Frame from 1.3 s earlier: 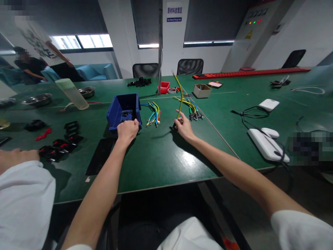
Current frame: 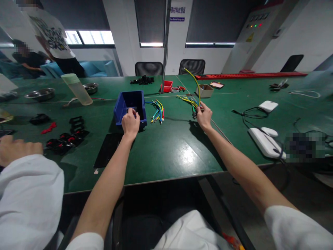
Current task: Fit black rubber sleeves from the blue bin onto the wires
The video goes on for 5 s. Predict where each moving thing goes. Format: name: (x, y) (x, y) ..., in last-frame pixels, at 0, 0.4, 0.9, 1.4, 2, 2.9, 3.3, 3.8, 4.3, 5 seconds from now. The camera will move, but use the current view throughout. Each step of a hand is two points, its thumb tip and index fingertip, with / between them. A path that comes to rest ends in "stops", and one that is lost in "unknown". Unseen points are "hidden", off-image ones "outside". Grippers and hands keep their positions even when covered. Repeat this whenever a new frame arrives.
yellow wire with black sleeve: (199, 87) (206, 89) (197, 91) (196, 100) stops
right hand: (198, 108)/(199, 102) (203, 110)/(206, 104) (199, 108)/(202, 101) (201, 110)/(201, 107) (202, 110)/(202, 110) (203, 109)/(202, 110) (202, 109)/(202, 110) (201, 110)/(202, 110) (199, 110)/(201, 109) (194, 109)/(194, 111)

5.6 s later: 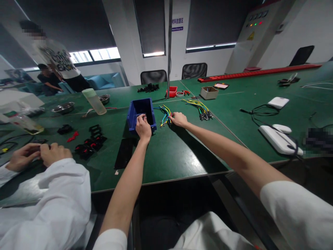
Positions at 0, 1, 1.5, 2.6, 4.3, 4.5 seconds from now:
blue wire with metal terminals: (168, 112) (168, 112) (172, 114) (175, 108) (189, 105) (189, 105)
black rubber sleeve: (144, 117) (145, 118) (144, 119) (156, 120) (166, 125) (168, 126)
left hand: (145, 117)/(145, 115) (147, 119)/(147, 116) (145, 118)/(146, 117) (156, 120)/(157, 118) (169, 125)/(171, 124) (170, 126)/(172, 125)
right hand: (168, 117)/(172, 118) (169, 116)/(172, 119) (170, 114)/(170, 116) (170, 113)/(173, 116) (186, 105)/(181, 110) (187, 107)/(181, 112)

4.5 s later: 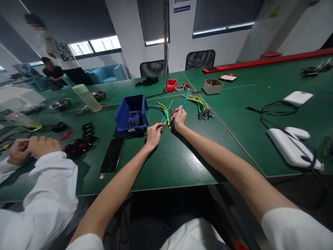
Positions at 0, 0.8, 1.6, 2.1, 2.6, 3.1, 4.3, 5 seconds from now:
blue wire with metal terminals: (185, 103) (188, 116) (191, 116) (193, 118) (193, 118) stops
right hand: (183, 105)/(176, 111) (176, 121)/(179, 122) (182, 116)/(183, 120) (181, 119)/(184, 119) stops

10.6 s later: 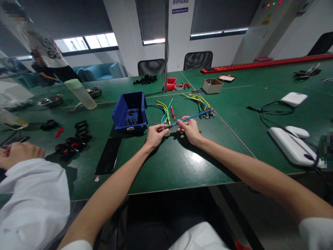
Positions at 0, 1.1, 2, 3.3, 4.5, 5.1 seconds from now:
blue wire with metal terminals: (191, 117) (191, 116) (191, 115) (192, 108) (203, 97) (209, 95)
black rubber sleeve: (168, 126) (170, 127) (172, 127) (177, 124) (196, 119) hidden
left hand: (171, 131)/(170, 127) (169, 129)/(171, 127) (171, 131)/(173, 127) (157, 123)/(158, 120) (148, 120)/(141, 127) (147, 120)/(140, 124)
right hand: (178, 121)/(182, 120) (179, 120)/(182, 118) (180, 119)/(186, 118) (183, 114)/(185, 110) (199, 106)/(198, 102) (206, 104)/(206, 99)

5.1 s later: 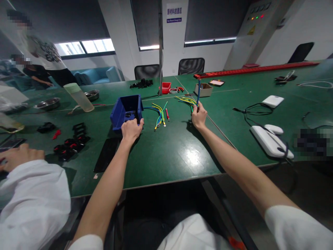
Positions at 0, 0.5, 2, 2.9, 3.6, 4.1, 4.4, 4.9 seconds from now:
blue wire with metal terminals: (198, 98) (203, 98) (199, 103) (198, 104) (197, 104) stops
left hand: (143, 121)/(137, 125) (138, 123)/(138, 123) (132, 123)/(135, 120) (131, 122)/(136, 121) (133, 121)/(136, 120) (134, 122)/(136, 120) (132, 120)/(133, 118) (134, 120)/(134, 117)
right hand: (196, 106)/(196, 102) (199, 105)/(201, 99) (200, 109)/(201, 108) (200, 110)/(201, 110) (200, 111)/(200, 110) (197, 111)/(201, 109) (191, 114)/(200, 109) (191, 115)/(195, 108)

